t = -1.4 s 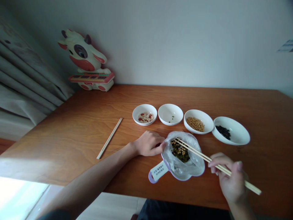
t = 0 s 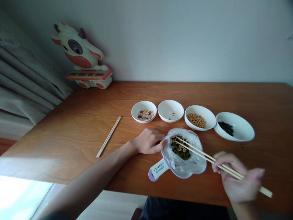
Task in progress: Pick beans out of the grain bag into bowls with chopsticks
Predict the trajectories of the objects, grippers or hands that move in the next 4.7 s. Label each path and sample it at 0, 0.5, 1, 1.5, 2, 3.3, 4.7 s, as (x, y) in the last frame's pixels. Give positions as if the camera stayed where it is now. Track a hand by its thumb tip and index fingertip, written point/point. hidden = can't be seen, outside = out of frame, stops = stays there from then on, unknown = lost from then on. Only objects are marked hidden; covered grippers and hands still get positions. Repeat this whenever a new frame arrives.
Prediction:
pair of wooden chopsticks: (223, 166) (221, 166) (219, 165) (218, 161) (216, 156) (213, 159) (210, 155)
right hand: (268, 173)/(216, 166) (255, 167)/(215, 167) (247, 164)/(213, 166) (237, 155)/(214, 162) (236, 149)/(216, 158) (239, 155)/(210, 162) (224, 146)/(209, 157)

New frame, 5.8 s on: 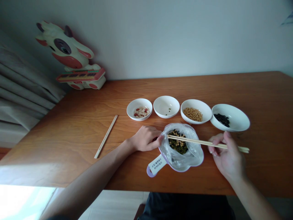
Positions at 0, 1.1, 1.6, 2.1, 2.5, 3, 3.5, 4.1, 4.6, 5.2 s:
pair of wooden chopsticks: (208, 144) (217, 157) (217, 158) (215, 156) (214, 155) (214, 153) (214, 154) (218, 154) (247, 147) (234, 160)
right hand: (226, 133)/(216, 146) (256, 153)/(215, 160) (254, 157)/(213, 161) (245, 151)/(212, 160) (244, 148)/(211, 158) (247, 146)/(213, 155) (245, 147)/(213, 157) (252, 147)/(219, 158) outside/(259, 159) outside/(235, 165)

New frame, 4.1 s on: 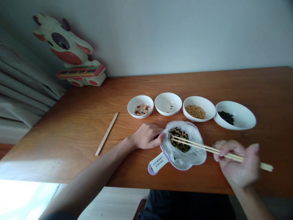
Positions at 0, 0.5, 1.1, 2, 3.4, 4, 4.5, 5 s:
pair of wooden chopsticks: (222, 153) (253, 146) (239, 160) (224, 154) (218, 151) (217, 152) (217, 151) (223, 154)
right hand: (259, 146)/(223, 157) outside/(266, 158) outside/(240, 164) (258, 153)/(219, 157) (238, 146)/(214, 152) (228, 147)/(211, 154) (240, 145)/(213, 152) (253, 150)/(219, 155)

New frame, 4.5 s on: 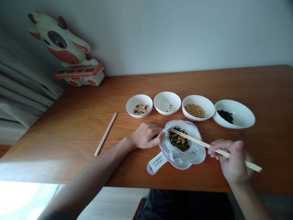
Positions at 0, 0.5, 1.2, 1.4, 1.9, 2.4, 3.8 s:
pair of wooden chopsticks: (216, 150) (222, 152) (216, 153) (216, 153) (221, 153) (221, 155) (226, 160)
right hand: (239, 144)/(212, 151) (252, 148)/(218, 153) (244, 150)/(211, 155) (245, 149)/(212, 155) (256, 149)/(217, 153) (260, 156)/(216, 155) (262, 160)/(224, 163)

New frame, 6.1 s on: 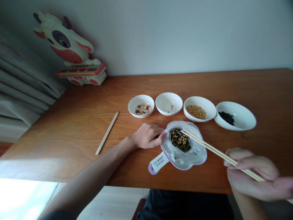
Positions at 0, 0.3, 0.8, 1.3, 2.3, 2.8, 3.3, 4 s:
pair of wooden chopsticks: (237, 165) (230, 162) (227, 159) (229, 158) (231, 161) (226, 156) (224, 158) (225, 160)
right hand: outside/(237, 168) (275, 170)/(224, 162) (274, 166)/(222, 160) (267, 159)/(224, 160) (265, 159)/(226, 162) (252, 151)/(222, 157) (261, 156)/(221, 157) (260, 161)/(219, 160)

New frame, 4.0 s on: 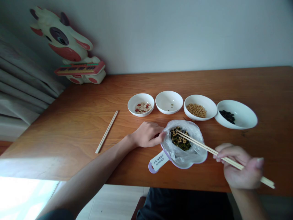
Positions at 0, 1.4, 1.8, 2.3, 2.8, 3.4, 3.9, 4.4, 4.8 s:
pair of wooden chopsticks: (225, 158) (227, 153) (230, 154) (232, 155) (227, 153) (225, 153) (222, 151) stops
right hand: (262, 159)/(220, 159) (265, 150)/(227, 154) (271, 152)/(229, 156) (278, 155)/(232, 157) (273, 151)/(227, 155) (271, 150)/(225, 154) (254, 145)/(221, 152) stops

